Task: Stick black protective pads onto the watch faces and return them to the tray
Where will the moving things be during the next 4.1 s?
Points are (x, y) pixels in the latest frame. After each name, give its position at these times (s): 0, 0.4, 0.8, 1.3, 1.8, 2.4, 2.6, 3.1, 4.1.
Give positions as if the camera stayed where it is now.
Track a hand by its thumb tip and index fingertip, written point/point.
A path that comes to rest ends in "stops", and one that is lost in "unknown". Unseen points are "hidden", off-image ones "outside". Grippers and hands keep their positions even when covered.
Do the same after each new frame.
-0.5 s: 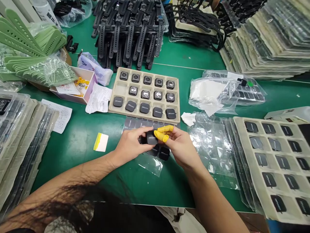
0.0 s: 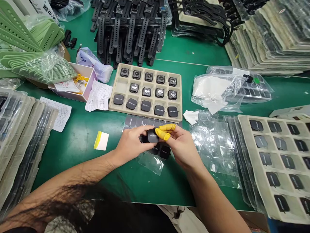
black square smartwatch body: (153, 136) (153, 136) (152, 136) (153, 136) (152, 136) (152, 135) (152, 134) (152, 131) (120, 84)
black square smartwatch body: (134, 87) (134, 87) (134, 87) (134, 87) (134, 87) (134, 87) (134, 87) (134, 87) (143, 88)
black protective pad with logo: (153, 136) (153, 136) (153, 136) (154, 136) (153, 136) (152, 135) (152, 134) (152, 131) (120, 84)
left hand: (153, 143)/(154, 127) (153, 143)/(154, 127) (153, 143)/(154, 127) (153, 143)/(155, 128) (153, 143)/(154, 128) (153, 143)/(153, 127) (155, 142)/(153, 126) (155, 142)/(154, 122) (152, 138)/(151, 121)
right hand: (155, 136)/(160, 130) (155, 135)/(159, 130) (155, 134)/(159, 130) (158, 132)/(160, 131) (156, 135)/(160, 130) (156, 152)/(148, 133) (162, 141)/(155, 123) (157, 128)/(156, 117) (142, 93)/(144, 87)

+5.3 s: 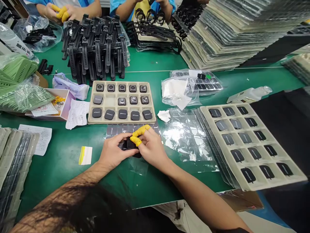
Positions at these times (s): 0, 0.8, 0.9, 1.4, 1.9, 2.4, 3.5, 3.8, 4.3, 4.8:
black square smartwatch body: (131, 144) (130, 139) (130, 139) (130, 138) (129, 137) (128, 136) (134, 142) (134, 142) (131, 138) (130, 131)
black protective pad with logo: hidden (139, 139) (139, 139) (139, 139) (140, 134) (167, 130) (133, 141) (133, 141) (130, 137) (130, 131)
small crumpled white wipe: (164, 116) (161, 121) (135, 140) (147, 124) (153, 124) (158, 125) stops
left hand: (137, 150)/(133, 135) (134, 148)/(131, 133) (133, 148)/(131, 133) (134, 146)/(129, 132) (135, 146)/(129, 131) (133, 144)/(127, 129) (134, 148)/(133, 134) (134, 148)/(133, 134) (134, 147)/(131, 132) (135, 146)/(130, 127)
right hand: (134, 138)/(133, 138) (154, 122)/(156, 120) (140, 135)/(142, 134) (145, 126)/(148, 126) (142, 132)/(143, 128) (163, 130)/(164, 131) (133, 140)/(137, 134) (133, 141)/(137, 135) (137, 150)/(129, 137) (130, 126)/(131, 120)

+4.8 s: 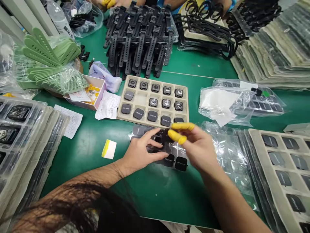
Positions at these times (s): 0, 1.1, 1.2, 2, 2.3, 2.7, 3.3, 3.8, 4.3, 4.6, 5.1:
black square smartwatch body: (165, 136) (142, 97) stops
black square smartwatch body: (153, 102) (161, 145) (162, 145) (161, 145) (160, 143) (160, 145) (161, 146) (161, 145) (162, 157) (165, 159) (169, 158)
black protective pad with logo: (165, 136) (142, 97) stops
black protective pad with logo: hidden hidden hidden (170, 164) (170, 164) (170, 164) (170, 164) (170, 164) (170, 151) (169, 147) (171, 148)
small crumpled white wipe: (195, 137) (195, 137) (195, 137) (195, 137) (194, 137) (168, 140) (186, 135) (196, 131) (205, 128) stops
clear plastic pad backing sheet: (162, 162) (162, 162) (162, 162) (162, 162) (162, 162) (162, 162) (162, 162) (162, 162) (170, 162) (170, 167) (171, 170)
left hand: (166, 154)/(163, 131) (165, 157)/(158, 129) (164, 155)/(158, 129) (166, 156)/(163, 139) (165, 154)/(162, 136) (166, 157)/(161, 139) (167, 158)/(163, 140) (167, 155)/(162, 139) (169, 162)/(175, 154) (169, 164)/(178, 157) (167, 162)/(179, 158)
right hand: (166, 130)/(167, 124) (163, 143)/(163, 133) (163, 142)/(161, 137) (217, 133)/(221, 131) (197, 136)/(196, 132) (175, 141)/(175, 140) (183, 135)/(186, 138) (202, 138)/(203, 127) (183, 150)/(174, 142) (183, 150)/(173, 144) (175, 148)/(173, 143)

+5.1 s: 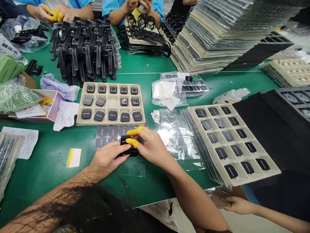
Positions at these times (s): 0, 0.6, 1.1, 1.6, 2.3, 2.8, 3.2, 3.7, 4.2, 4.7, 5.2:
black square smartwatch body: (127, 150) (128, 151) (127, 149) (127, 152) (122, 141) (123, 143) stops
black protective pad with logo: (126, 140) (127, 136) (127, 134) (127, 131) (132, 134) (124, 142) stops
clear plastic pad backing sheet: (133, 160) (136, 159) (137, 160) (136, 161) (132, 162) (130, 170) stops
left hand: (126, 154)/(130, 147) (128, 156)/(131, 145) (128, 156)/(127, 141) (129, 158)/(128, 144) (125, 148)/(121, 134) (123, 149)/(122, 135) stops
right hand: (130, 140)/(128, 135) (138, 135)/(131, 133) (137, 136)/(131, 134) (137, 136)/(132, 129) (135, 131)/(135, 128) (126, 141)/(129, 136) (124, 142)/(126, 138) stops

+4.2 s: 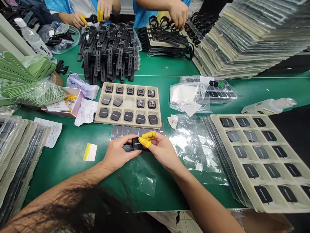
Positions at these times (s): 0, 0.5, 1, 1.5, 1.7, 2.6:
right hand: (139, 143)/(141, 138) (140, 142)/(142, 138) (139, 143)/(142, 139) (139, 144)/(142, 139) (139, 143)/(142, 139) (141, 152)/(132, 140)

